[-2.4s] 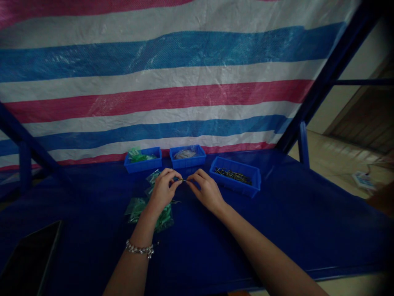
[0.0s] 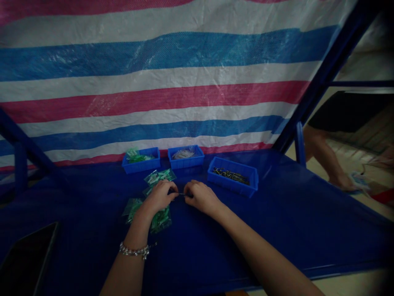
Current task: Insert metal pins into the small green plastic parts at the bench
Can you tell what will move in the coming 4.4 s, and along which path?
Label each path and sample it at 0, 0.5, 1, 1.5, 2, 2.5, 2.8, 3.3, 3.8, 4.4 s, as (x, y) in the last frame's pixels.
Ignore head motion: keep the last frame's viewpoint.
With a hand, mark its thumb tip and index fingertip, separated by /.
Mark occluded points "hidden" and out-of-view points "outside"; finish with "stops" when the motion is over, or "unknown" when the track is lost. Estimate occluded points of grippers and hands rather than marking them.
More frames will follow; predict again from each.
thin metal pin: (181, 194) (181, 187) (180, 184) stops
left hand: (177, 194)/(178, 194) (177, 187)/(178, 187) (178, 186)/(179, 184) stops
right hand: (187, 198)/(185, 195) (184, 189)/(183, 187) stops

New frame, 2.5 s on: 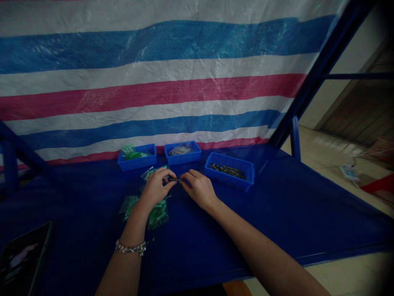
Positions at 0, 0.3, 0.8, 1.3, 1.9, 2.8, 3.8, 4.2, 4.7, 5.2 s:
left hand: (175, 182)/(176, 180) (175, 182)/(176, 180) (176, 182)/(177, 180) (175, 182)/(176, 180) (175, 182)/(176, 180) (175, 178)/(175, 180) (174, 176)/(174, 174) (163, 177)/(164, 174) (172, 188)/(173, 190) (176, 172)/(176, 173)
right hand: (181, 182)/(181, 180) (182, 181)/(181, 181) (182, 181)/(182, 181) (183, 182)/(182, 181) (182, 182)/(181, 181) (182, 181)/(181, 180) (182, 179)/(182, 180) (221, 152)/(221, 157) (202, 162)/(202, 164) (176, 188)/(175, 188)

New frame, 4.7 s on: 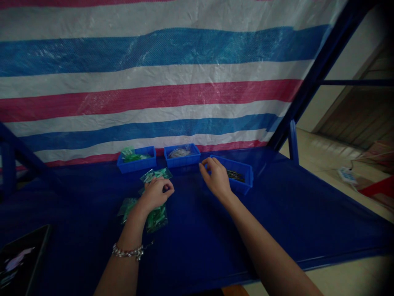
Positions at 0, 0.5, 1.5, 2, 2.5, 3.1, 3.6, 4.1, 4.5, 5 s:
thin metal pin: hidden (175, 183) (179, 178) (179, 178) (179, 176) (179, 177) (183, 172) hidden hidden hidden
left hand: (172, 191)/(173, 193) (176, 175)/(176, 176) (180, 180)/(179, 178) (180, 181)/(180, 182) (177, 179)/(176, 178) (178, 180)/(177, 178) (171, 180)/(172, 178) (166, 192)/(166, 193) (176, 183)/(176, 184) (180, 182)/(180, 182)
right hand: (201, 165)/(201, 167) (175, 190)/(175, 190) (180, 181)/(180, 180) (181, 180)/(180, 178) (181, 181)/(181, 178) (182, 179)/(181, 179) (188, 175)/(187, 175) (214, 160)/(219, 154) (187, 179)/(186, 176) (176, 190)/(176, 186)

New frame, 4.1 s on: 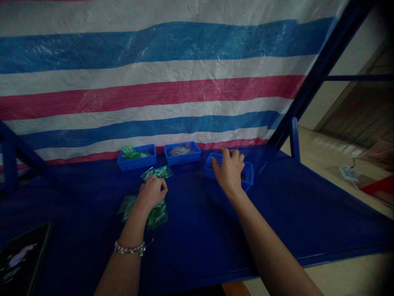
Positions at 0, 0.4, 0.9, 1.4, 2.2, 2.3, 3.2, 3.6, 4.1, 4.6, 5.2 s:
clear bag of green parts: (148, 173) (148, 173) (148, 173) (148, 173) (148, 173) (148, 173) (148, 173) (148, 173) (148, 173) (150, 178) (161, 176)
left hand: (166, 190)/(166, 191) (176, 180)/(176, 182) (180, 180)/(180, 180) (182, 182)/(182, 183) (177, 177)/(176, 176) (176, 177)/(176, 176) (177, 176)/(177, 178) (177, 176)/(177, 176) (177, 177)/(176, 176) (154, 186)/(150, 181) (164, 178)/(165, 174)
right hand: (215, 158)/(219, 152) (187, 177)/(186, 174) (176, 187)/(176, 184) (182, 177)/(182, 177) (183, 177)/(181, 175) (184, 177)/(181, 176) (184, 177)/(182, 176) (183, 178)/(181, 176) (183, 178)/(181, 177) (223, 155)/(227, 151) (194, 169)/(193, 164)

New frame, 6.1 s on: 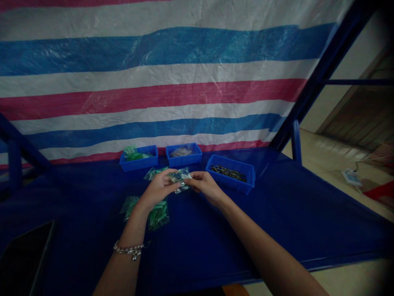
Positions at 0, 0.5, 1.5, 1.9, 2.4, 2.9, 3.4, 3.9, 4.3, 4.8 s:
clear bag of green parts: (180, 179) (182, 175) (178, 174) (180, 173) (184, 151) stops
clear bag of green parts: (159, 172) (159, 172) (159, 172) (159, 172) (159, 172) (159, 172) (166, 175) (171, 172) (178, 175) (179, 177)
left hand: (183, 185)/(180, 173) (178, 178)/(175, 169) (176, 176)/(177, 176) (175, 173)/(176, 174) (147, 165)/(147, 165) (168, 184)/(164, 170) (167, 183)/(166, 171) (174, 178)/(172, 170) (184, 183)/(181, 173) (184, 183)/(183, 181)
right hand: (184, 180)/(185, 183) (185, 180)/(186, 181) (187, 173)/(184, 173) (186, 177)/(188, 180) (187, 150)/(188, 151) (188, 177)/(185, 173) (187, 183)/(181, 179) (184, 179)/(184, 173) (184, 180)/(185, 181) (185, 180)/(185, 182)

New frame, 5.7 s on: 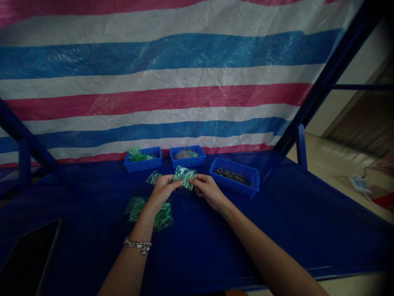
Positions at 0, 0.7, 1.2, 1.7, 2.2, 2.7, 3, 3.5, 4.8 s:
clear bag of green parts: (185, 178) (188, 173) (186, 174) (181, 179) (181, 177) (181, 178) (182, 178) (182, 177) (185, 165)
left hand: (184, 182)/(184, 182) (174, 171)/(177, 185) (173, 171)/(183, 187) (182, 178)/(181, 179) (182, 180)/(181, 177) (182, 181)/(182, 178) (183, 182)/(182, 179) (179, 184)/(183, 178) (150, 166)/(154, 164)
right hand: (189, 180)/(190, 184) (193, 176)/(198, 182) (190, 178)/(193, 181) (191, 182)/(187, 172) (187, 179)/(187, 178) (186, 182)/(189, 181) (186, 183)/(188, 180) (186, 183)/(189, 183) (187, 167)/(190, 170)

